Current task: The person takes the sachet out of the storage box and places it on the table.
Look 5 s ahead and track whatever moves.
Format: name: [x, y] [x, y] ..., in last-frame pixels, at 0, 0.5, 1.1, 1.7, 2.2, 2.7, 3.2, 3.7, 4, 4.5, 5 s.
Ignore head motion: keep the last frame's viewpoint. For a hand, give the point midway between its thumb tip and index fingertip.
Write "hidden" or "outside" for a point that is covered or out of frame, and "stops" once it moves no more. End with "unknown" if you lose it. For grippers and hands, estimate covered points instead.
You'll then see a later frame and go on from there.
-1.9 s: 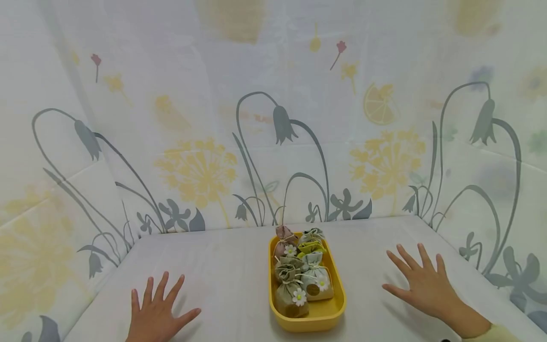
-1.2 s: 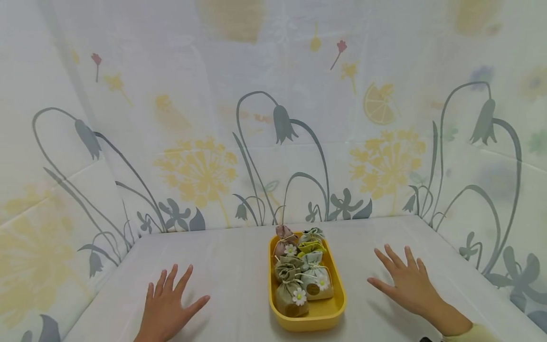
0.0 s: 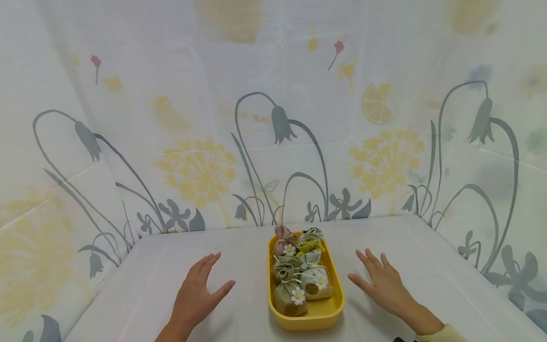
olive green sachet with daisy: [291, 297] [291, 297] [291, 297] [291, 297] [291, 297] [292, 298] [293, 297] [292, 290] [287, 278] [283, 269] [276, 260]
left hand: [230, 265] [247, 261] [268, 260] [281, 265] [288, 269] [293, 272] [292, 271] [289, 263] [284, 254] [279, 243] [270, 234]

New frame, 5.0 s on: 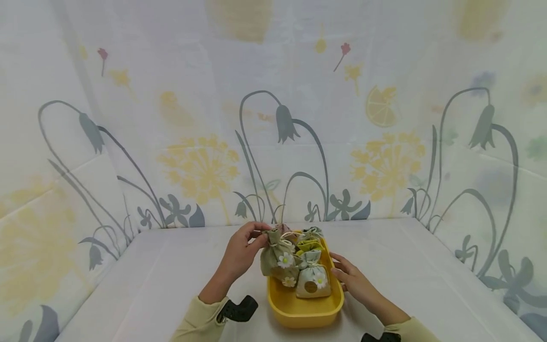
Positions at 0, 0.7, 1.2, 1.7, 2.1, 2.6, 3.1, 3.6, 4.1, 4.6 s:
olive green sachet with daisy: [278, 257] [258, 238] [250, 231] [246, 232] [244, 239] [243, 246] [244, 239] stops
left hand: [272, 231] [256, 214] [246, 209] [243, 213] [242, 222] [242, 231] [242, 230] [252, 236] [270, 243] [284, 250]

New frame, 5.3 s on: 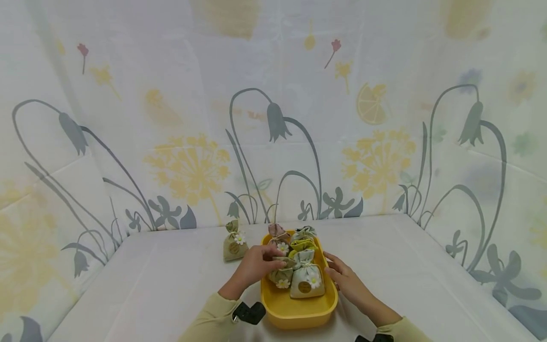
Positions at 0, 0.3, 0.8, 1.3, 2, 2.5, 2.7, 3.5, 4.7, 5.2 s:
olive green sachet with daisy: [280, 273] [279, 272] [277, 266] [275, 256] [252, 248] [238, 247] [236, 247] [233, 257] stops
left hand: [287, 259] [285, 256] [279, 247] [273, 235] [251, 225] [237, 224] [235, 226] [234, 237] [235, 228] [250, 228]

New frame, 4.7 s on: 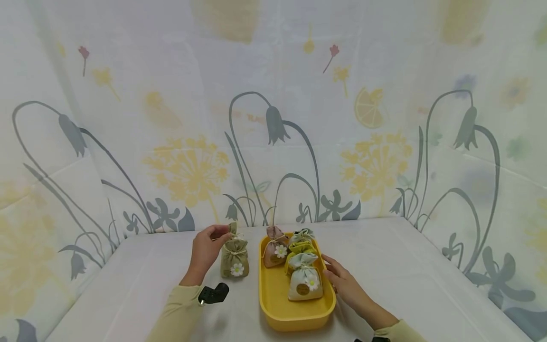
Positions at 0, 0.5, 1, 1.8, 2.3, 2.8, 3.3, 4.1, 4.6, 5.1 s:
pink sachet with daisy: [275, 249] [275, 249] [275, 249] [275, 249] [279, 245] [279, 249] [278, 245] [263, 254] [244, 268] [238, 278]
left hand: [233, 230] [248, 230] [262, 228] [273, 226] [285, 235] [279, 236] [270, 231] [253, 233] [239, 245] [233, 257]

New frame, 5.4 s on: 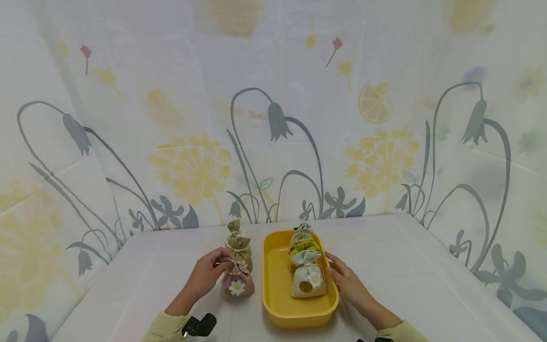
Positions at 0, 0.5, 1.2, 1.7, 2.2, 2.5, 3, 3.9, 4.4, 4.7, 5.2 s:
pale blue sachet with daisy: [308, 278] [308, 278] [308, 278] [308, 278] [308, 278] [308, 278] [308, 278] [309, 280] [308, 282] [298, 270] [281, 255]
left hand: [236, 260] [235, 251] [241, 243] [257, 241] [274, 239] [285, 241] [300, 248] [312, 263] [310, 264] [301, 253] [281, 237]

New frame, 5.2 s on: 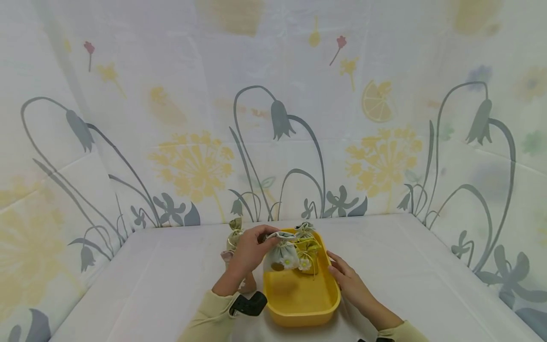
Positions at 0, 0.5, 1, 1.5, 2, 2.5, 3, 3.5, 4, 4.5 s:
pale blue sachet with daisy: [283, 254] [265, 245] [236, 235] [209, 224] [210, 231] [209, 243] stops
left hand: [283, 236] [265, 226] [233, 217] [209, 207] [209, 217] [207, 229] [206, 229] [209, 229] [227, 233] [247, 233]

